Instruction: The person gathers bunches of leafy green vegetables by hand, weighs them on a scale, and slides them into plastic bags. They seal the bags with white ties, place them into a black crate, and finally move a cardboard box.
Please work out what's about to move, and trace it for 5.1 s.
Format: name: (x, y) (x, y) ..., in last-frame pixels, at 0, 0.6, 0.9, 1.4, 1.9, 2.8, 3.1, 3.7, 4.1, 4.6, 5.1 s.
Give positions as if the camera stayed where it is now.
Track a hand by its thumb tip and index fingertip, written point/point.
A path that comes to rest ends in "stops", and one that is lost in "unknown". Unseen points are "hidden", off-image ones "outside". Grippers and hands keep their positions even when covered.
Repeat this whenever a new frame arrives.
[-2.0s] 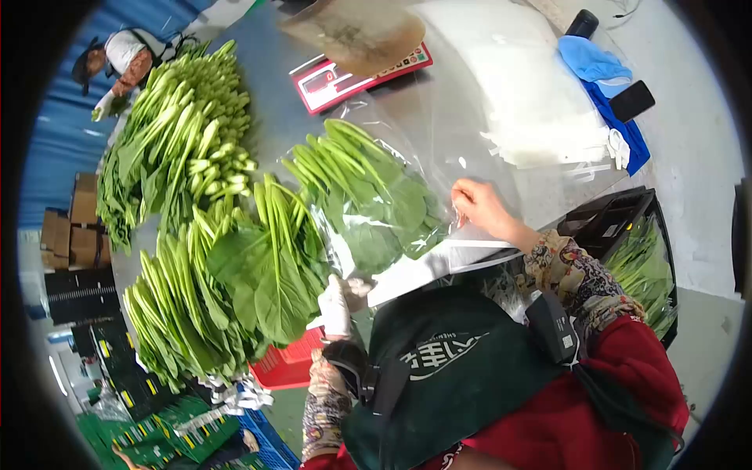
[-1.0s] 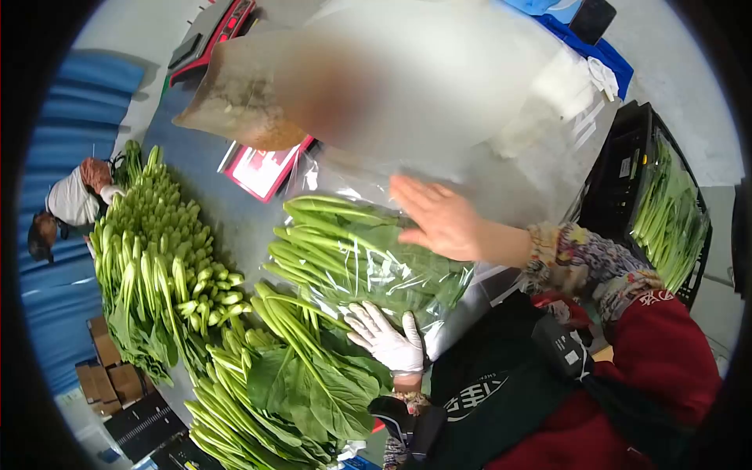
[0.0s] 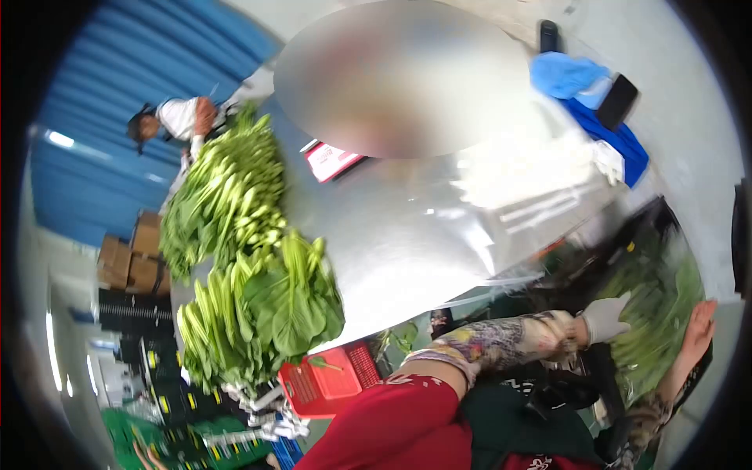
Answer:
bunch of leafy greens: (296, 298) (314, 281) (300, 275) (289, 182) (324, 100) (247, 94) (247, 94) (299, 98) (270, 196) (410, 172) (492, 288)
bunch of leafy greens: hidden hidden (223, 275) (223, 275) (233, 266) (228, 149) (306, 104) (324, 110) hidden hidden hidden
brown plastic sheet: (347, 107) (347, 107) (347, 107) (347, 107) (347, 107) (347, 107) (347, 107) (335, 119) (317, 225) (443, 168) (513, 288)
clear plastic bag: hidden hidden hidden hidden hidden hidden hidden hidden hidden (430, 218) (452, 188)
left hand: (622, 324)/(622, 282) (294, 257)/(283, 251) (297, 262)/(293, 249) (259, 272)/(225, 267) (257, 275)/(242, 275) (242, 178)/(248, 171) (280, 170)/(288, 165) (300, 115)/(323, 122) (301, 229)/(326, 229) (417, 256)/(420, 241) (454, 220)/(454, 219)
right hand: (711, 317)/(712, 301) (352, 249)/(359, 250) (298, 276)/(301, 273) (308, 158)/(309, 154) (318, 93)/(325, 94) (274, 166)/(268, 135) (320, 110)/(315, 84) (345, 82)/(359, 69) (334, 242)/(318, 212) (465, 220)/(446, 171) (540, 351)/(525, 306)

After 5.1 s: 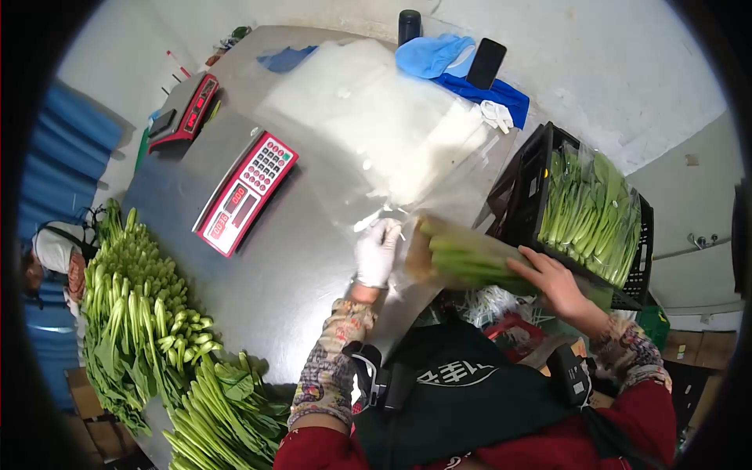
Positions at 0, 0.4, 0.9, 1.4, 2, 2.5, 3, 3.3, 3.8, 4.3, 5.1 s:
bunch of leafy greens: (488, 264) (466, 236) (436, 209) (490, 132) (341, 299) (312, 329) hidden hidden (137, 460) (149, 404) (280, 364)
brown plastic sheet: (482, 258) (444, 224) (413, 208) (477, 122) (347, 267) (321, 299) (210, 226) (196, 225) (230, 205) hidden (231, 163)
clear plastic bag: (382, 200) (390, 193) (357, 189) (440, 98) (336, 268) (326, 296) (187, 335) (173, 357) (199, 345) (176, 272) (305, 330)
left hand: (399, 228)/(397, 228) (379, 204)/(378, 203) (440, 232)/(437, 229) (375, 196)/(354, 176) (402, 295)/(410, 285) (383, 357)/(360, 335) (253, 379)/(208, 362) (246, 381)/(196, 352) (281, 376)/(192, 345) (131, 297)/(136, 275) (390, 360)/(403, 355)
right hand: (543, 288)/(513, 263) (477, 264)/(467, 229) (448, 243)/(438, 202) (507, 214)/(518, 176) (411, 290)/(383, 255) (432, 289)/(411, 275) (242, 362)/(183, 365) (179, 372)/(168, 381) (233, 367)/(221, 354) unknown

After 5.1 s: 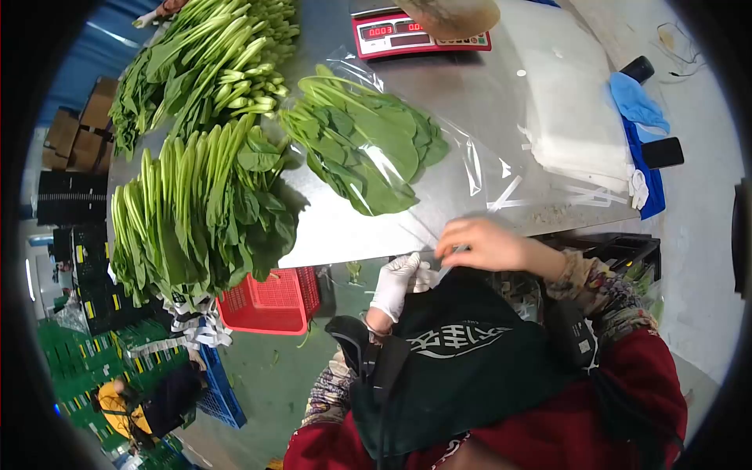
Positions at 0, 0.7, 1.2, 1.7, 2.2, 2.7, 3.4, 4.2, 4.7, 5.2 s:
bunch of leafy greens: (362, 143) (354, 155) (359, 161) (356, 165) (373, 149) (331, 169) (576, 243) (601, 312) stops
clear plastic bag: (382, 159) (371, 174) (365, 164) (362, 166) (377, 148) (335, 175) (576, 243) (601, 312) stops
taped cardboard box: hidden hidden hidden hidden hidden hidden (499, 442) (499, 442) (499, 442) (471, 435)
left hand: (415, 256)/(426, 264) (338, 291)/(321, 273) (327, 242)/(339, 242) (322, 219)/(299, 201) (350, 202)/(323, 172) (346, 196)/(332, 176) (607, 246)/(613, 230) (595, 366)/(620, 348) (592, 369)/(617, 350) (584, 395)/(598, 397)
right hand: (449, 263)/(443, 255) (542, 309)/(531, 301) (451, 181)/(449, 187) (437, 162)/(439, 177) (397, 162)/(390, 131) (342, 83)/(327, 105) (686, 381)/(691, 360) (624, 364)/(630, 366) (622, 374)/(626, 375) (441, 443)/(436, 444)

